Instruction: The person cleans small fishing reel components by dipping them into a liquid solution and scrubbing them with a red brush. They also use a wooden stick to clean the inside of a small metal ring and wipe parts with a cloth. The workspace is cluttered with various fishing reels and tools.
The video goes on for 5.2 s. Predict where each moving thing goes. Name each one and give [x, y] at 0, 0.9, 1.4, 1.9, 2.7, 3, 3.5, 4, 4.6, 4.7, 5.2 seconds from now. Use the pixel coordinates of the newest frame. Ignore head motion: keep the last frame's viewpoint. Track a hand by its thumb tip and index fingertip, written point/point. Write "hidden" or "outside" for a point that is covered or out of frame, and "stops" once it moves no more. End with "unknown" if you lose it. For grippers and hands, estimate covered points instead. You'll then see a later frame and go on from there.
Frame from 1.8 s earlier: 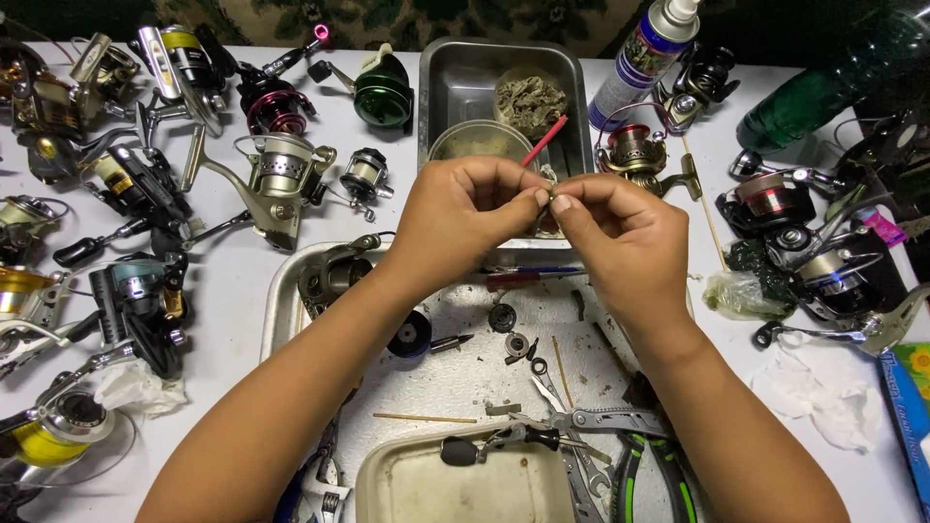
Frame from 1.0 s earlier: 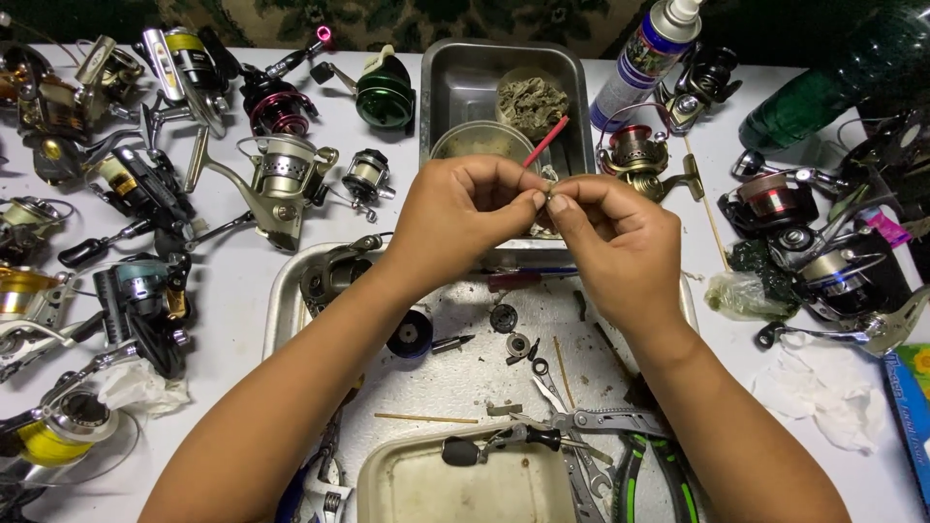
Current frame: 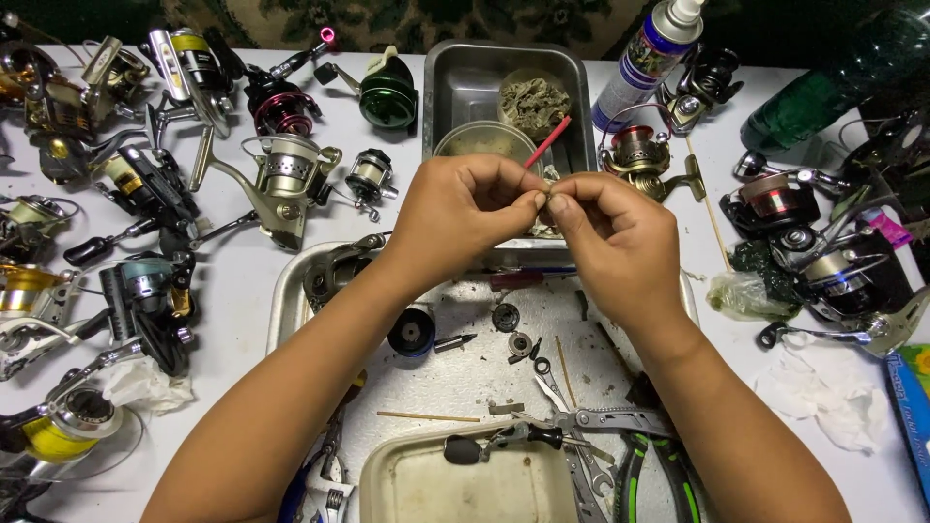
small metal ring: [548, 195] [564, 196] [564, 195] [576, 188] [720, 99] [693, 170] [656, 188] [563, 199] [532, 186] [533, 188] [539, 199]
left hand: [542, 203]/[546, 194] [555, 193]/[559, 178] [556, 193]/[560, 171] [564, 201]/[580, 181] [528, 284]/[527, 286] [521, 295]/[531, 301] [525, 300]/[516, 305] [516, 205]/[519, 181] [528, 205]/[534, 180] [529, 209]/[533, 185] [526, 230]/[535, 202]
right hand: [556, 196]/[547, 196] [574, 198]/[563, 186] [573, 196]/[567, 185] [585, 187]/[580, 178] [728, 110]/[721, 106] [699, 180]/[695, 179] [665, 191]/[660, 184] [573, 202]/[571, 189] [534, 193]/[525, 186] [535, 197]/[527, 191] [547, 206]/[538, 200]

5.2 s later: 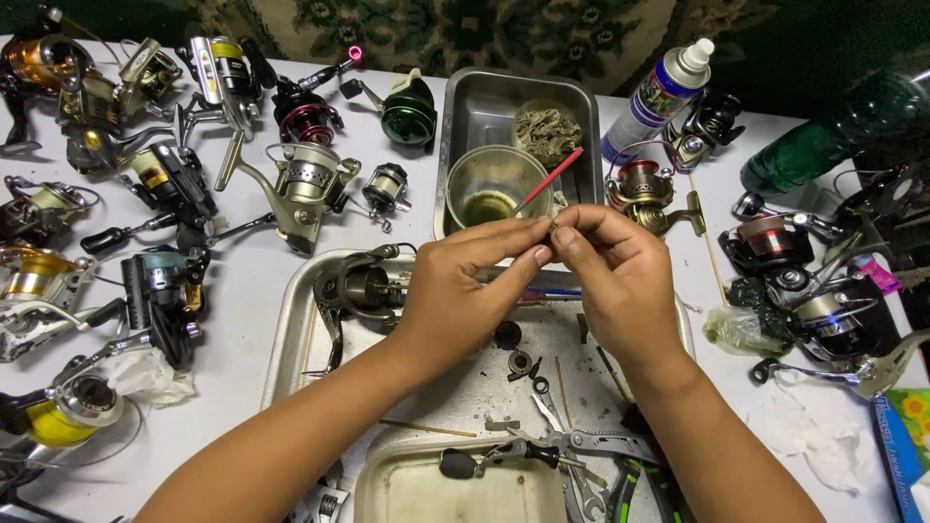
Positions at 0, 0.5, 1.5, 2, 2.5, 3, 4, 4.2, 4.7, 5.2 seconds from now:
small metal ring: [554, 225] [550, 231] [534, 234] [538, 234] [536, 236] [533, 236] [533, 241] [535, 237] [532, 244] [540, 237]
small dark strip of sandpaper: hidden [542, 240] [527, 240] [525, 232] [528, 243] stops
left hand: [542, 253]/[552, 228] [537, 255]/[548, 229] [523, 246]/[534, 226] [517, 242]/[526, 227] [522, 243]/[536, 226] [522, 250]/[536, 232] stops
right hand: [561, 232]/[552, 226] [551, 236]/[543, 230] [539, 237]/[541, 226] [544, 236]/[550, 226] [541, 240]/[543, 233] [539, 241]/[541, 234] [537, 240]/[541, 237] [539, 239]/[542, 236] [534, 246]/[536, 243] [549, 237]/[551, 233]

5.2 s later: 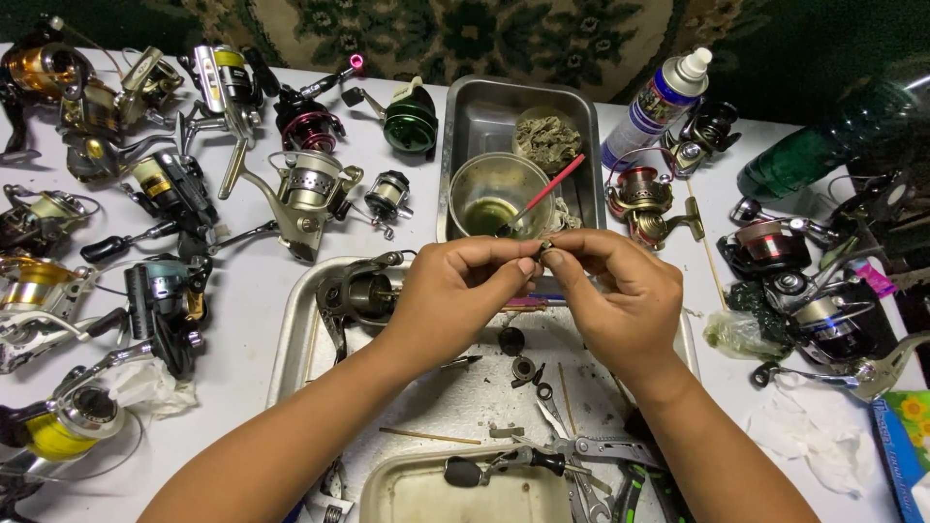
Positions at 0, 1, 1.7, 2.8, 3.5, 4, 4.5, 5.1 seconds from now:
small metal ring: [545, 245] [540, 246] [535, 251] [551, 238] [543, 242] [560, 233] [560, 234] [572, 234]
left hand: [524, 264]/[540, 245] [523, 262]/[538, 245] [522, 262]/[536, 244] [517, 257]/[534, 241] [516, 259]/[532, 245] [509, 260]/[531, 242] [516, 264]/[529, 237] [543, 293]/[550, 293]
right hand: [554, 245]/[555, 241] [547, 247]/[547, 242] [541, 253]/[541, 248] [561, 237]/[561, 233] [549, 242]/[546, 237] [566, 233]/[568, 227] [565, 233]/[565, 228] [581, 239]/[582, 230]

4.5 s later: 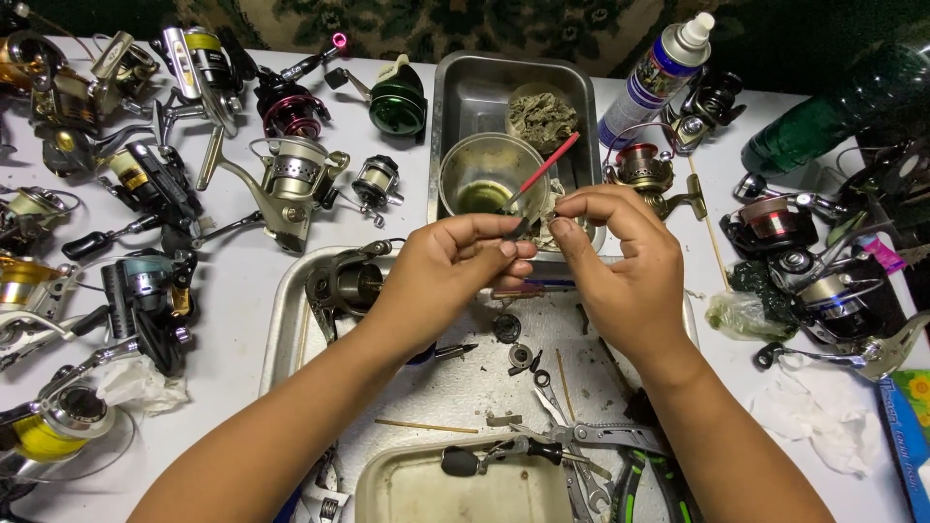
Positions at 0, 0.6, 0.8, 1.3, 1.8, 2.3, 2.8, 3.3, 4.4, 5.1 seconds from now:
small metal ring: [552, 216] [565, 216] [580, 216] [551, 231] [535, 235] [526, 236] [531, 235] [602, 205] [514, 229] [514, 229]
small dark strip of sandpaper: [519, 230] [520, 229] [520, 229] [521, 229] [523, 232] [522, 243] [526, 244] hidden [512, 405] [512, 405]
left hand: [508, 250]/[521, 220] [533, 280]/[540, 280] [507, 245]/[517, 228] [509, 235]/[513, 217] [511, 239]/[516, 216] [515, 251]/[524, 224] [520, 254]/[525, 230] [539, 402]/[550, 396] [506, 231]/[515, 217] [506, 237]/[509, 219]
right hand: [558, 216]/[557, 210] [574, 221]/[575, 211] [590, 224]/[582, 215] [556, 239]/[557, 222] [540, 246]/[541, 217] [530, 244]/[533, 231] [533, 239]/[541, 230] [609, 207]/[611, 197] [686, 306]/[679, 264] [596, 374]/[592, 373]

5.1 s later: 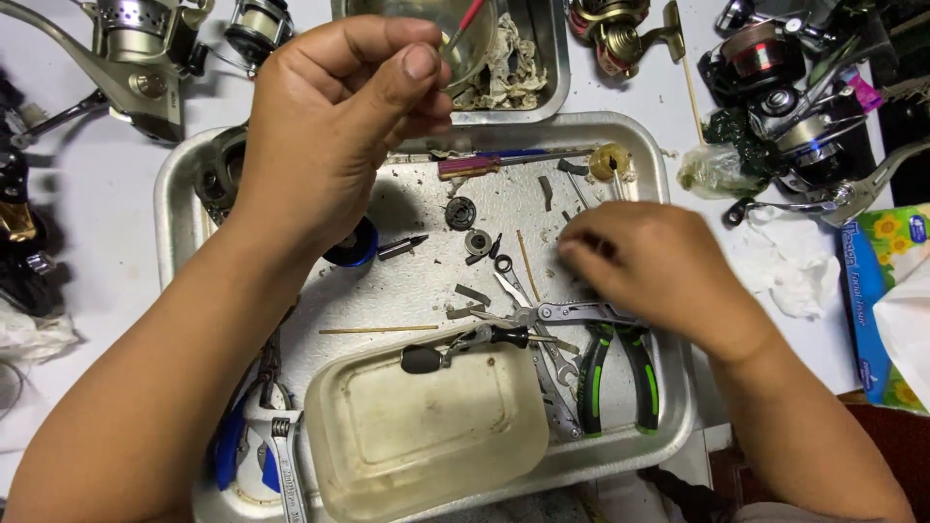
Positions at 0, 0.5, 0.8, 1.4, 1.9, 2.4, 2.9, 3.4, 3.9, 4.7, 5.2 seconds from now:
small metal ring: [442, 51] [444, 54] [474, 70] [494, 110] [499, 118] [494, 117] [487, 110] stops
short wooden stick: [527, 266] [515, 253] [591, 111] [612, 77] [604, 133] [565, 174] [554, 168] [536, 174] [531, 169] [539, 166] [543, 169]
left hand: [430, 60]/[435, 40] [432, 63]/[441, 41] [460, 93]/[471, 82] [480, 124]/[496, 105] [483, 128]/[501, 107] [478, 129]/[494, 106] [475, 123]/[492, 104] [472, 116]/[488, 101] [471, 117]/[485, 100] [474, 117]/[489, 104] [473, 122]/[489, 108]
right hand: [561, 248]/[557, 248] [528, 270]/[537, 289] [587, 150]/[590, 136] [547, 105]/[564, 82] [541, 141]/[563, 123] [509, 139]/[531, 137] [502, 133]/[519, 136] [493, 144]/[508, 141] [490, 136]/[507, 141] [502, 134]/[515, 138] [501, 141]/[520, 147]

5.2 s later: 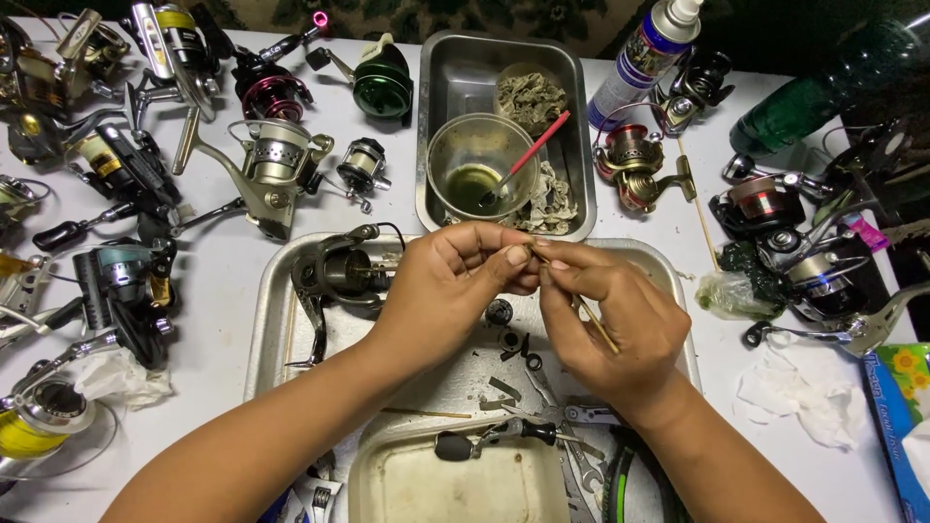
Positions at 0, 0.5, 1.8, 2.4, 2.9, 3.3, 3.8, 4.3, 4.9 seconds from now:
short wooden stick: [577, 299] [579, 303] [582, 305] [582, 308] [581, 312] [589, 307] [608, 288] [593, 300] [691, 247]
left hand: [524, 257]/[535, 245] [528, 261]/[538, 247] [529, 265]/[538, 259] [527, 268]/[536, 261] [529, 272]/[537, 265] [529, 268]/[537, 266] [533, 268]/[544, 266] [531, 269]/[538, 264] [522, 252]/[524, 239]
right hand: [544, 272]/[559, 279] [546, 272]/[560, 285] [555, 280]/[562, 291] [559, 281]/[562, 290] [549, 287]/[563, 300] [565, 288]/[567, 296] [571, 275]/[586, 281] [560, 283]/[573, 292] [645, 244]/[668, 236]

